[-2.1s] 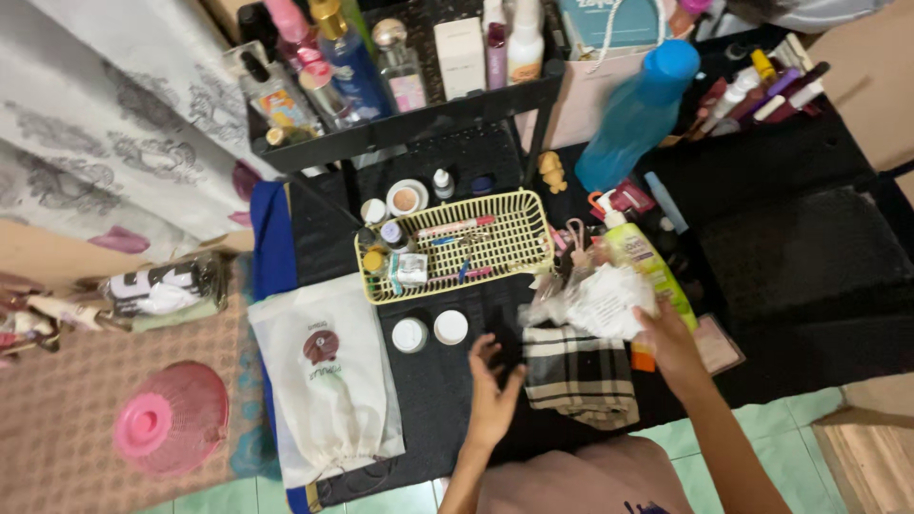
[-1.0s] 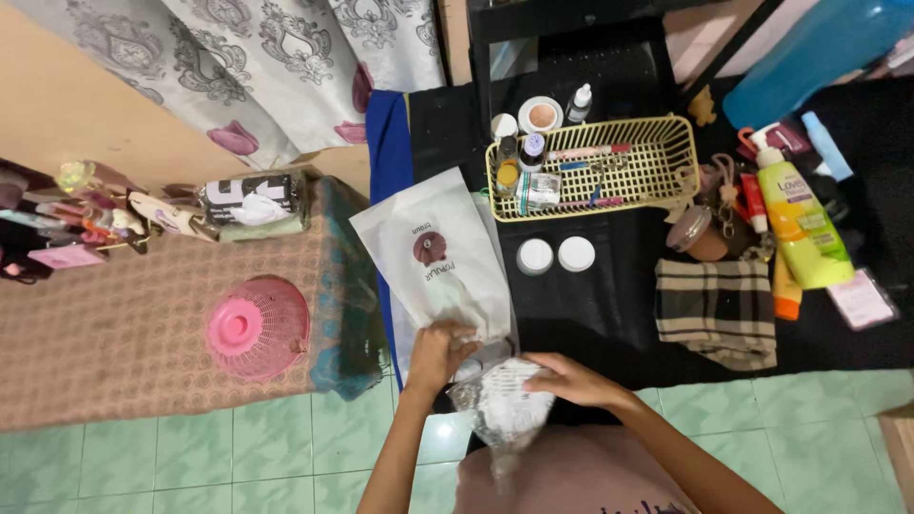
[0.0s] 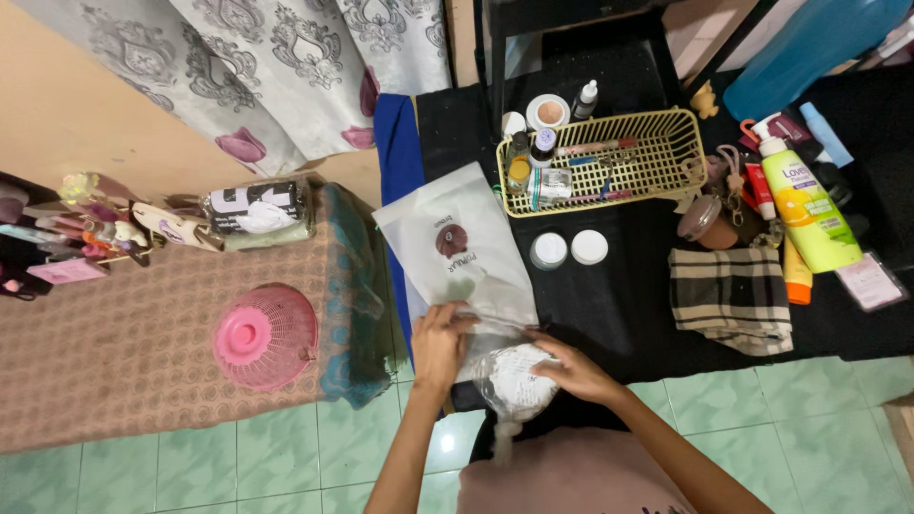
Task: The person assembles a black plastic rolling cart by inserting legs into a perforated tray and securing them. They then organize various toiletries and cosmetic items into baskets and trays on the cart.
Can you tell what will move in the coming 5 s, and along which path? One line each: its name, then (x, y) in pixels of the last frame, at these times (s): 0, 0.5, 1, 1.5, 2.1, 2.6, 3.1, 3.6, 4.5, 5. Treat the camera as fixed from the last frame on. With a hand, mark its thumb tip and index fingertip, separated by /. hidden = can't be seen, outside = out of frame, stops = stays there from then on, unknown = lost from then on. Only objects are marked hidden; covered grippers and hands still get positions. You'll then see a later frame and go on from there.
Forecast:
clear plastic bag of white pads: (520, 380) (523, 341) hidden hidden hidden hidden hidden hidden hidden hidden
frosted white pouch with bear logo: (460, 257) (458, 257) (479, 273) (467, 290) (458, 270) (432, 163) (440, 152) stops
pale yellow plastic basket: (601, 163) (601, 163) (601, 163) (601, 163) (601, 163) (601, 163) (601, 163) (601, 160) (620, 142) (563, 264)
left hand: (460, 336)/(475, 323) (474, 350)/(504, 316) (504, 372)/(547, 343) (463, 390)/(482, 379) (442, 321)/(426, 300) (406, 210)/(392, 194) (427, 170)/(394, 148) (512, 166)/(509, 156) (520, 155)/(514, 143) (454, 286)/(444, 272)
right hand: (533, 369)/(530, 345) (548, 330)/(538, 325) (545, 341)/(537, 333) (532, 384)/(522, 383) (506, 295)/(520, 277) (481, 218)/(500, 180) (550, 208)/(550, 189) (699, 144)/(704, 135) (739, 121)/(735, 107) (677, 244)/(669, 228)

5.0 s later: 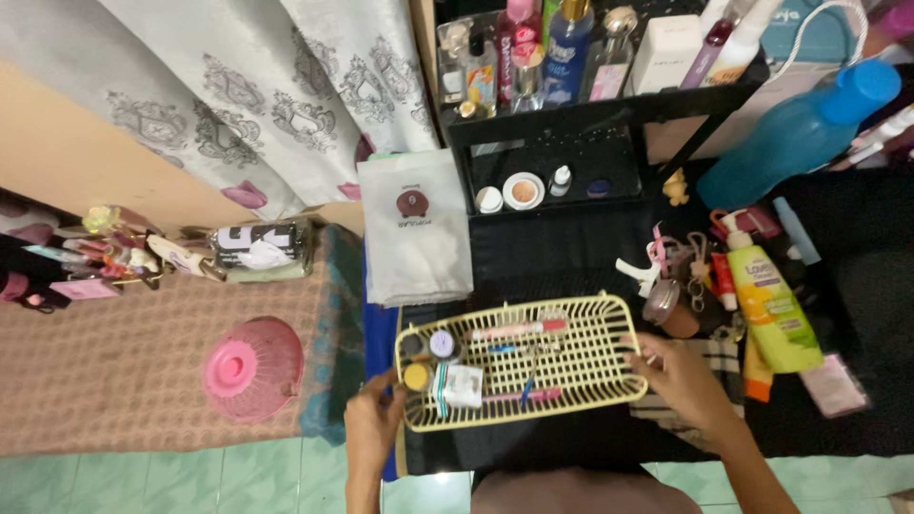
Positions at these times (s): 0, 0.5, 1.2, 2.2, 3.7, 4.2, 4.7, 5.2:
pale yellow plastic basket: (520, 363) (488, 402) (484, 396) (478, 394) (457, 385) stops
small round jar with white lid: (515, 331) (515, 331) (515, 331) (540, 300) (528, 303) (519, 365) (486, 409) (486, 409)
small blue-handled metal grooming tool: (514, 350) (514, 350) (514, 350) (514, 350) (514, 350) (461, 361) (470, 325) (485, 297)
left hand: (401, 388)/(394, 371) (379, 415)/(376, 398) (379, 407)/(376, 391) (372, 405)/(370, 388) (467, 429)/(461, 403) (480, 390)/(472, 354) (477, 352)/(481, 321) (488, 320)/(495, 300)
right hand: (629, 359)/(625, 339) (582, 410)/(583, 390) (530, 343)/(530, 317) (544, 335)/(554, 286) (532, 311)/(533, 283) (521, 376)/(522, 341) (567, 338)/(563, 307) (562, 344)/(573, 307)

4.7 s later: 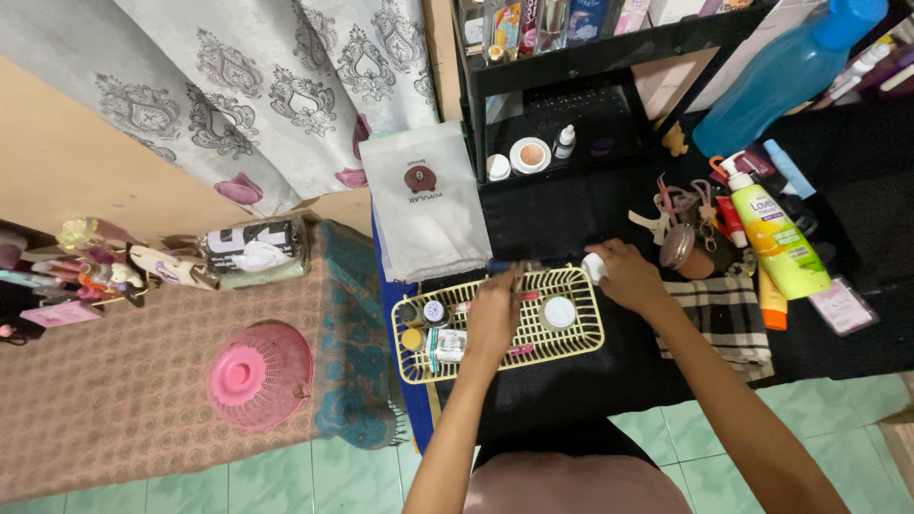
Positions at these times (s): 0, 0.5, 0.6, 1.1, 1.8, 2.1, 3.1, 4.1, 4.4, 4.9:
small round jar with white lid: (594, 267) (602, 262) (589, 279) hidden hidden hidden hidden (562, 316) stops
small blue-handled metal grooming tool: (507, 267) (514, 247) (514, 255) stops
small dark bottle with lilac cap: (434, 311) (434, 311) (434, 311) (430, 313) (454, 305) (505, 320) (542, 350) (545, 374) (546, 386) (513, 331)
left hand: (514, 296)/(516, 263) (515, 271)/(521, 251) (516, 271)/(517, 253) (441, 344)/(413, 330) (482, 321)/(450, 296) (525, 334)/(504, 303) (557, 360)/(550, 332) (557, 393)/(564, 359) (550, 411)/(566, 373) (528, 341)/(520, 319)
right hand: (594, 282)/(587, 252) (594, 283)/(601, 247) (583, 303)/(587, 266) (516, 352)/(507, 313) (459, 309)/(468, 290) (503, 324)/(512, 303) (535, 350)/(541, 336) (542, 370)/(551, 358) (551, 388)/(560, 379) (564, 322)/(569, 305)

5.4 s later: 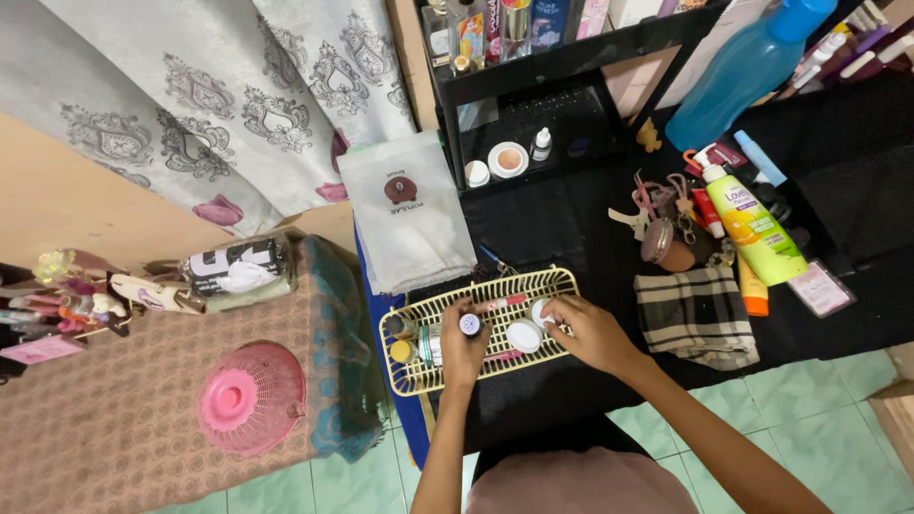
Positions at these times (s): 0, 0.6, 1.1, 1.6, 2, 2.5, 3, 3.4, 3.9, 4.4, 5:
round pink case with keychain strap: (657, 241) (657, 241) (657, 241) (657, 237) (669, 236) (653, 223) (544, 174) (578, 225) (571, 230) stops
green lotion pump bottle: (754, 226) (754, 226) (754, 226) (754, 226) (754, 226) (754, 226) (754, 226) (754, 226) (748, 218) (717, 236) (604, 263)
left hand: (491, 324)/(469, 302) (574, 351)/(572, 334) (686, 314)/(685, 285) (685, 236)/(663, 230) (670, 233)/(672, 230) (662, 217)/(648, 203) (576, 172)/(544, 150) (603, 232)/(572, 197) (673, 243)/(656, 217) (756, 257)/(724, 225) (615, 271)/(590, 251)
right hand: (547, 327)/(547, 315) (613, 336)/(611, 328) (734, 336)/(736, 321) (706, 267)/(719, 216) (701, 245)/(703, 188) (678, 231)/(677, 178) (712, 200)/(716, 168) (710, 211)/(708, 191) (748, 215)/(771, 178) (734, 226)/(743, 189) (673, 279)/(662, 260)

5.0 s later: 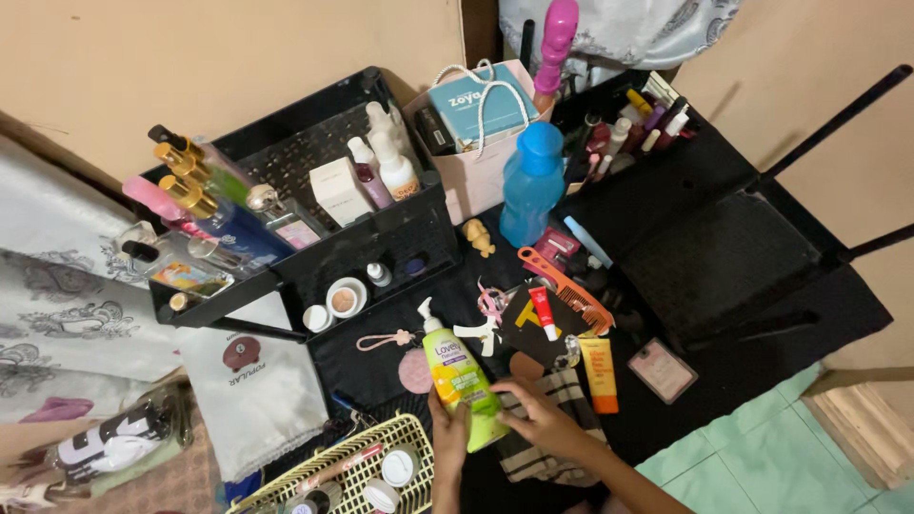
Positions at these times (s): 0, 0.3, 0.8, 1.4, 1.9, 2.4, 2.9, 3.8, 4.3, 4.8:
green lotion pump bottle: (463, 384) (476, 371) (463, 363) stops
empty black perforated tray with legs: (725, 264) (725, 264) (725, 264) (725, 264) (725, 264) (760, 279) (768, 259) (777, 264) stops
black tray with legs holding lipsticks: (618, 128) (618, 128) (618, 128) (618, 128) (618, 128) (618, 128) (618, 128) (618, 128) (644, 140) (657, 125)
white curtain with gray pattern: (621, 31) (621, 31) (621, 31) (621, 31) (621, 31) (621, 31) (621, 31) (621, 31) (621, 31) outside
left hand: (462, 402)/(440, 380) (472, 402)/(442, 358) (541, 368)/(544, 340) (645, 316)/(635, 290) (673, 276)/(644, 249) (803, 315)/(784, 326) (757, 236)/(744, 250) (600, 226)/(571, 222) (592, 218)/(563, 207) (590, 206)/(584, 206)
right hand: (500, 418)/(494, 393) (519, 375)/(512, 355) (615, 345)/(600, 320) (857, 249)/(841, 226) outside outside outside (795, 159)/(811, 145) (696, 105)/(682, 99) (721, 65)/(713, 62)

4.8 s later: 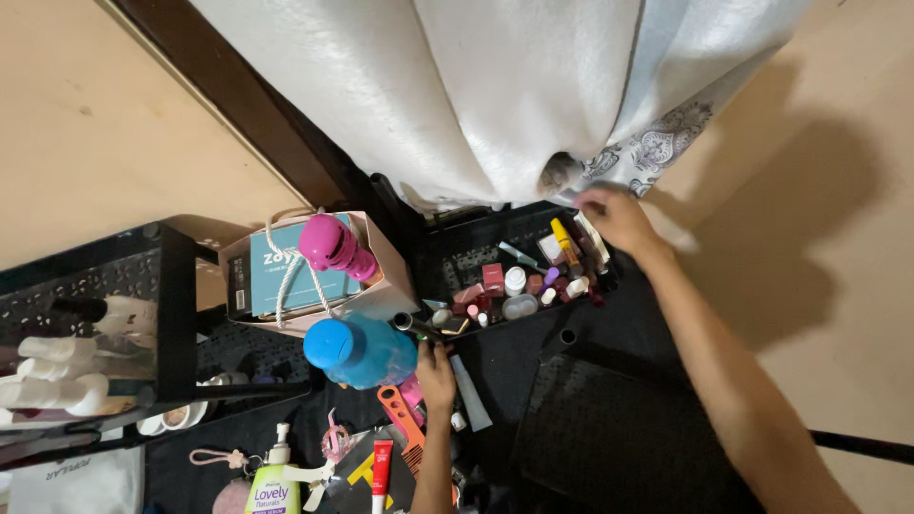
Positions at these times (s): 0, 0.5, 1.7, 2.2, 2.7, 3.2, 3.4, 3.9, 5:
black tray with legs holding lipsticks: (507, 271) (511, 276) (521, 296) (517, 292) (518, 292) (521, 303) (518, 298) (510, 299) (511, 291)
white curtain with gray pattern: (500, 93) (515, 99) (515, 99) (527, 101) (515, 107) (500, 125) stops
left hand: (437, 345)/(437, 339) (442, 349)/(438, 343) (462, 369)/(444, 355) (467, 367)/(442, 358) (466, 372)/(445, 367) (453, 373)/(438, 350) (461, 373)/(422, 352) (471, 378)/(428, 362) (444, 388)/(425, 374)
right hand: (585, 210)/(580, 201) (613, 276)/(614, 259) (613, 233)/(630, 225) (611, 155)/(594, 159) (580, 131)/(591, 117) (636, 184)/(657, 161) (620, 281)/(603, 273) (538, 338)/(539, 346) (642, 314)/(642, 307)

